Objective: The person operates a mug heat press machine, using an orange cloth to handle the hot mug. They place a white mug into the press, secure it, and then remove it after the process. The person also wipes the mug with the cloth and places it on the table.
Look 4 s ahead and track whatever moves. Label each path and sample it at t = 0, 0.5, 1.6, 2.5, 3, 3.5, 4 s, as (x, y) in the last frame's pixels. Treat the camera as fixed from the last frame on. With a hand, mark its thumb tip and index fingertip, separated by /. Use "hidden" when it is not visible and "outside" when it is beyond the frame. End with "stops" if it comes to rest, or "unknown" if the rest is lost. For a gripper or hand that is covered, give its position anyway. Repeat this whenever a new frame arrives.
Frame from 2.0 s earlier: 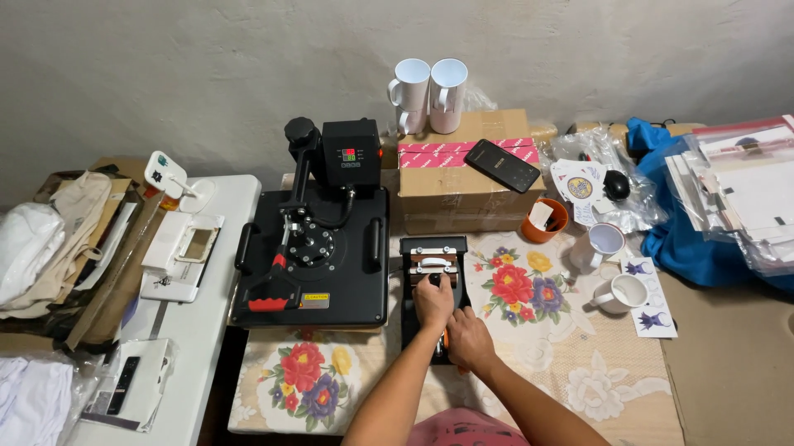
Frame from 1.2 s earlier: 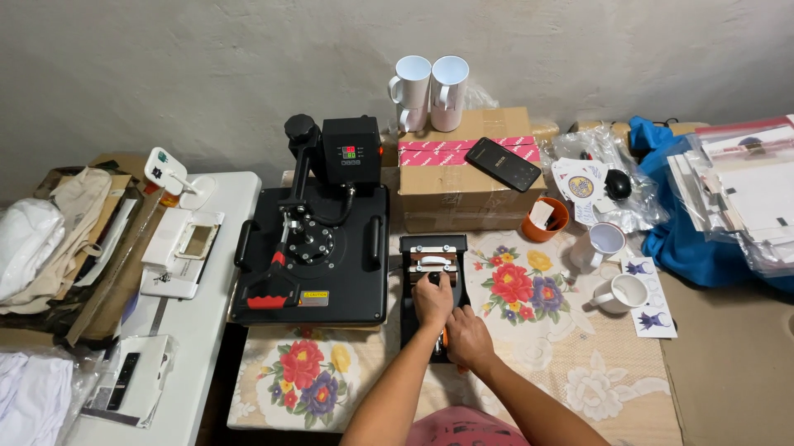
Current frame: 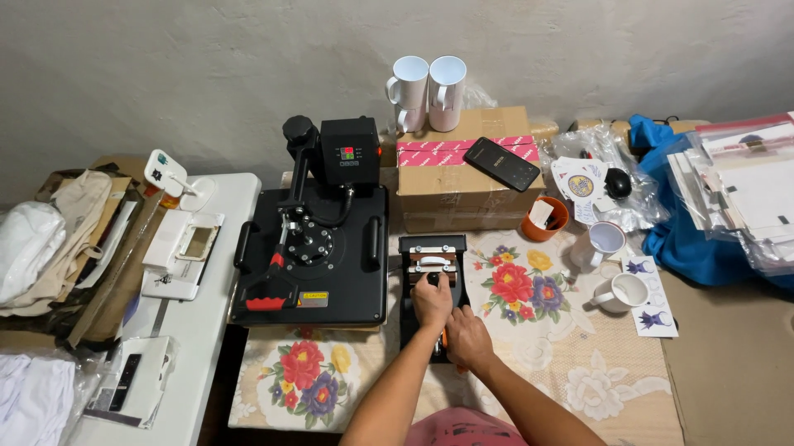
black mug press lever: (433, 287) (432, 288) (441, 404) (443, 394) stops
orange cloth: (445, 338) (446, 338) (462, 347) (431, 282) (471, 272) (562, 337) (600, 386)
white mug: (433, 261) (433, 261) (433, 261) (446, 267) (452, 270) (550, 327) (595, 371)
brown wrap sheet: hidden hidden (436, 259) hidden hidden (531, 322) (548, 308)
left hand: (441, 273)/(441, 287) (445, 274)/(441, 290) (461, 423)/(448, 417) (432, 438)/(430, 435) (451, 444)/(451, 445) (542, 363)/(535, 349) (525, 322)/(526, 298)
right hand: (455, 336)/(449, 328) (455, 341)/(446, 321) (463, 347)/(464, 323) (431, 283)/(430, 259) (478, 272)/(469, 258) (574, 349)/(572, 334) (616, 393)/(615, 378)

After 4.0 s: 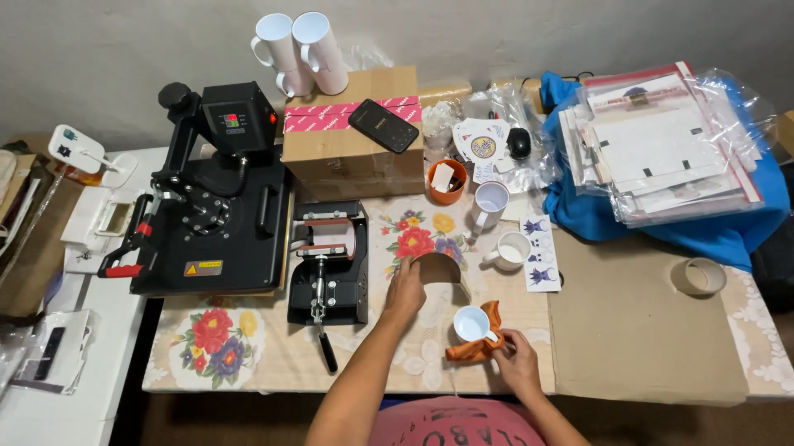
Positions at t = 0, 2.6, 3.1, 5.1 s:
orange cloth: (479, 341) outside outside hidden
white mug: (471, 327) outside outside hidden
brown wrap sheet: (435, 270) hidden hidden (463, 244)
left hand: (412, 284)/(417, 261) outside outside (322, 294)/(314, 296)
right hand: (491, 346)/(493, 333) outside outside unknown

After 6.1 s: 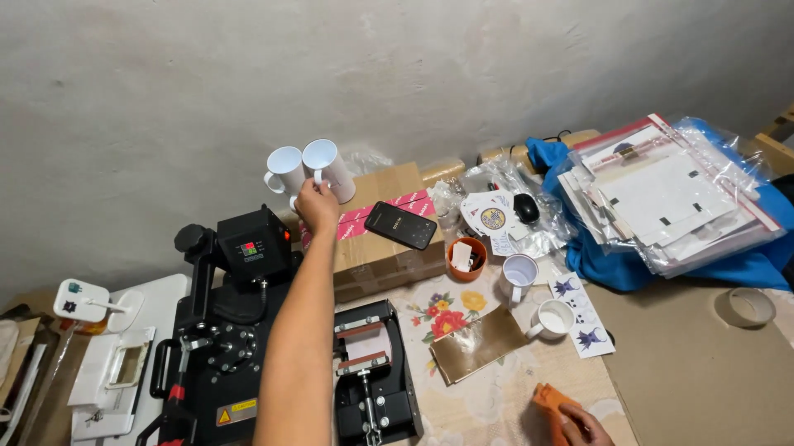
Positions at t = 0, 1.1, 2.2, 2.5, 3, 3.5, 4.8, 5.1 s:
orange cloth: (555, 409) (546, 423) stops
white mug: (324, 164) (461, 366) (421, 445) outside outside outside (467, 408) (451, 407)
brown wrap sheet: (478, 344) (482, 328) (438, 445) outside outside outside (476, 411) (461, 411)
left hand: (322, 182)/(325, 184) (431, 374)/(439, 375) (403, 427)/(406, 425) outside outside outside (435, 393)/(437, 362) (419, 404)/(421, 370)
right hand: (562, 416)/(561, 406) (499, 327)/(499, 328) (466, 438)/(432, 407) outside/(413, 432) outside outside (476, 407)/(444, 388) (452, 394)/(439, 362)

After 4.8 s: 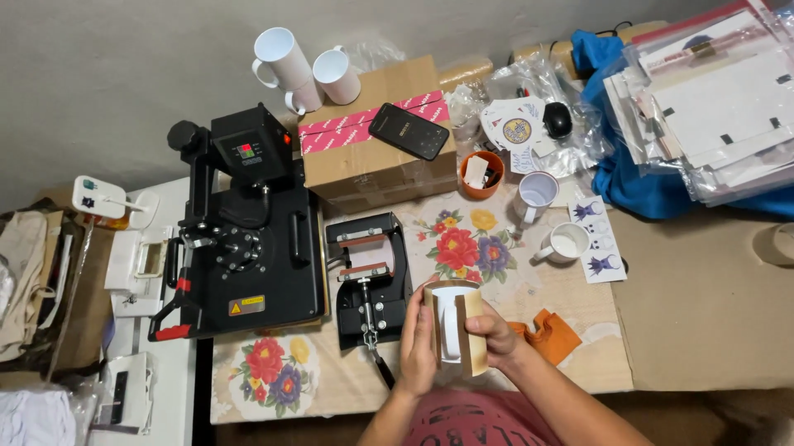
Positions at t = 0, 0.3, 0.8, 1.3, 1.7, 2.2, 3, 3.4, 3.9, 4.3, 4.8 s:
white mug: (453, 325) (440, 321) (382, 321) (326, 351) (369, 343) (423, 324) (432, 308) (431, 315) (439, 279) (432, 261) (421, 247)
brown wrap sheet: (464, 327) (450, 326) (384, 328) (323, 363) (365, 354) (419, 336) (428, 319) (429, 325) (440, 289) (431, 268) (422, 256)
left hand: (423, 309)/(431, 280) (408, 316)/(415, 285) (375, 326)/(363, 299) (330, 364)/(312, 326) (313, 347)/(308, 312) (315, 185)/(280, 167) (303, 190)/(277, 169) (360, 348)/(360, 337) (390, 399)/(387, 387) (404, 375)/(393, 366) (408, 370)/(396, 366)
right hand: (464, 324)/(437, 303) (443, 310)/(434, 279) (380, 359)/(394, 318) (341, 371)/(350, 362) (380, 365)/(394, 359) (430, 348)/(445, 344) (439, 328)/(453, 327) (437, 333)/(452, 335) (445, 292)/(452, 275) (418, 268)/(447, 264) (415, 252)/(427, 248)

